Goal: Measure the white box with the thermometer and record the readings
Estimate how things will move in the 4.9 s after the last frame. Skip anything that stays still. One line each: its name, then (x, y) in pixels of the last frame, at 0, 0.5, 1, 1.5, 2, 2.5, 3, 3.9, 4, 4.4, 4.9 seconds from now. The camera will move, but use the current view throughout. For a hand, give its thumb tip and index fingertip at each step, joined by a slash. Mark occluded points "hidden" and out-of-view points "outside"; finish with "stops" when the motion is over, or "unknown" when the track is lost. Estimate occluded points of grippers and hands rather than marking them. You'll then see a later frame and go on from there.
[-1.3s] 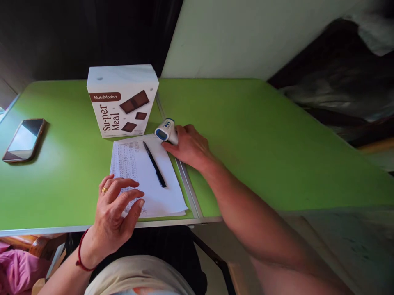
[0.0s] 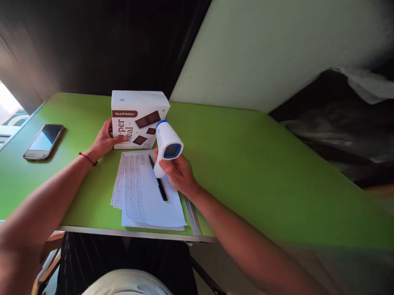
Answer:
white Super Meal box: (138, 125) (146, 125) (149, 124) (148, 124) (149, 124) (148, 124) (149, 124) (139, 123) (134, 121) (132, 119) (137, 118)
white and blue infrared thermometer: (166, 147) (169, 141) (171, 142) (170, 143) (169, 144) (169, 144) (167, 145) (166, 142) (166, 144) (172, 148) (180, 152)
left hand: (129, 138)/(120, 122) (133, 135)/(124, 124) (138, 148)/(130, 123) (136, 146)/(132, 125) (136, 146)/(132, 126) (136, 145)/(133, 124) (135, 146)/(134, 124) (130, 140)/(122, 118) (125, 139)/(118, 119) (118, 137)/(110, 125) (118, 139)/(111, 141)
right hand: (156, 159)/(155, 154) (160, 147)/(155, 153) (161, 147)/(153, 150) (161, 150)/(155, 154) (160, 152)/(156, 157) (160, 152)/(155, 156) (159, 154)/(151, 156) (157, 155)/(161, 142) (160, 157)/(165, 145) (167, 157)/(174, 151) (156, 168)/(153, 162)

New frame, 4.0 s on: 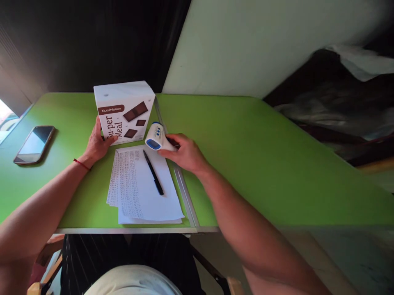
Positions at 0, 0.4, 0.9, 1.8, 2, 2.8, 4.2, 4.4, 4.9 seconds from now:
white and blue infrared thermometer: (159, 139) (165, 143) (172, 147) stops
black pen: (153, 172) (153, 172) (155, 170) (166, 162) (162, 161) (160, 162) (163, 162) stops
left hand: (118, 137)/(109, 117) (111, 135)/(102, 124) (112, 138)/(105, 140) (128, 164)/(119, 150) stops
right hand: (155, 152)/(159, 140) (162, 152)/(168, 145) (151, 164)/(147, 158) (146, 160)/(148, 159) (144, 161)/(147, 163) (143, 163)/(144, 165) (145, 162)/(148, 164) stops

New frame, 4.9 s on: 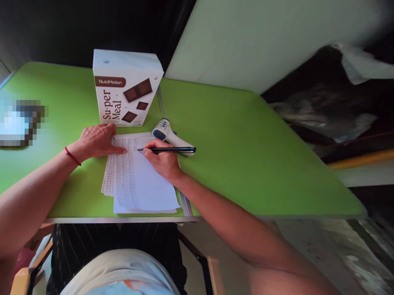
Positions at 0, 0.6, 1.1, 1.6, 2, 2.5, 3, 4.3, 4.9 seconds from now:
white Super Meal box: (126, 97) (126, 97) (126, 97) (126, 97) (123, 97) (134, 95) stops
white and blue infrared thermometer: (171, 135) (171, 135) (171, 135) (171, 135) (166, 133) (153, 135) (148, 136) stops
black pen: (166, 149) (167, 149) (167, 149) (155, 159) (158, 172) stops
left hand: (123, 151)/(113, 136) (123, 151)/(113, 136) (123, 152)/(113, 136) (113, 142)/(108, 138) (112, 124)/(100, 102) (123, 123)/(114, 119) stops
right hand: (142, 150)/(144, 153) (143, 150)/(145, 153) (143, 150)/(146, 154) (156, 145)/(140, 145) (167, 143)/(167, 135) (143, 139)/(145, 148) (138, 140)/(140, 148) stops

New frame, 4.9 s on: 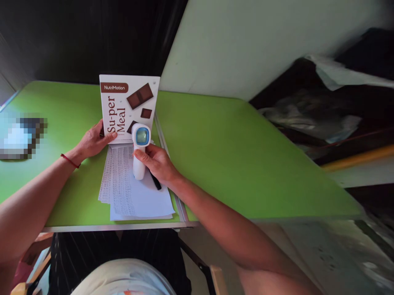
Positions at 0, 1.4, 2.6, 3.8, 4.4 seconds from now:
white Super Meal box: (129, 108) (119, 111) (126, 111) stops
white and blue infrared thermometer: (140, 147) (162, 139) (163, 146) stops
black pen: (155, 179) (155, 179) (167, 164) (161, 159) (162, 159)
left hand: (120, 134)/(114, 130) (110, 134)/(103, 115) (123, 158)/(104, 119) stops
right hand: (131, 150)/(136, 156) (157, 149)/(161, 143) (143, 151)/(146, 150) (139, 160)/(142, 164) (139, 159)/(143, 163)

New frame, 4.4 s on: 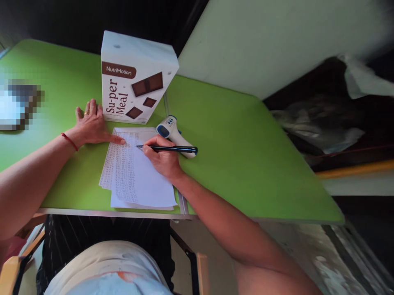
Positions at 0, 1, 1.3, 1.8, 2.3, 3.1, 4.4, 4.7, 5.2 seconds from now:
white and blue infrared thermometer: (175, 134) (175, 134) (175, 134) (175, 134) (175, 134) (175, 134) (156, 129) stops
black pen: (167, 148) (168, 148) (169, 148) (169, 147) (170, 147) (154, 155) (159, 171) stops
left hand: (127, 144)/(107, 99) (126, 142)/(106, 98) (125, 144)/(102, 100) (126, 144)/(102, 100) (127, 144)/(102, 100) (119, 119)/(106, 88) (123, 114)/(114, 117) (125, 122)/(117, 111) (125, 120)/(117, 114)
right hand: (142, 146)/(145, 151) (144, 146)/(146, 151) (145, 145)/(146, 151) (145, 145)/(147, 151) (144, 146)/(148, 150) (157, 141)/(143, 142) (148, 132)/(145, 142) (147, 134)/(146, 144) (144, 135)/(142, 143)

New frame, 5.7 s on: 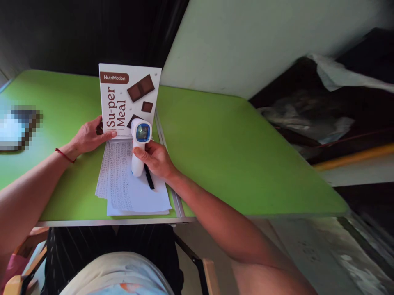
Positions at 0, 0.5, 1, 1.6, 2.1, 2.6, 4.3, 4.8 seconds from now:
white Super Meal box: (129, 101) (129, 101) (130, 103) (117, 105) (121, 106) stops
white and blue infrared thermometer: (140, 143) (140, 143) (143, 140) (161, 136) (166, 140) stops
black pen: (148, 175) (148, 175) (148, 175) (148, 175) (148, 162) (162, 157) (153, 160) (153, 160)
left hand: (119, 134)/(112, 126) (120, 135)/(113, 125) (120, 136)/(112, 122) (107, 131)/(101, 118) (119, 149)/(96, 114) (117, 153)/(99, 110) stops
right hand: (131, 148)/(135, 152) (131, 149)/(136, 153) (135, 146)/(138, 150) (155, 145)/(162, 140) (143, 155)/(135, 148) (150, 141)/(140, 145) (134, 159)/(137, 161) (133, 158)/(137, 161)

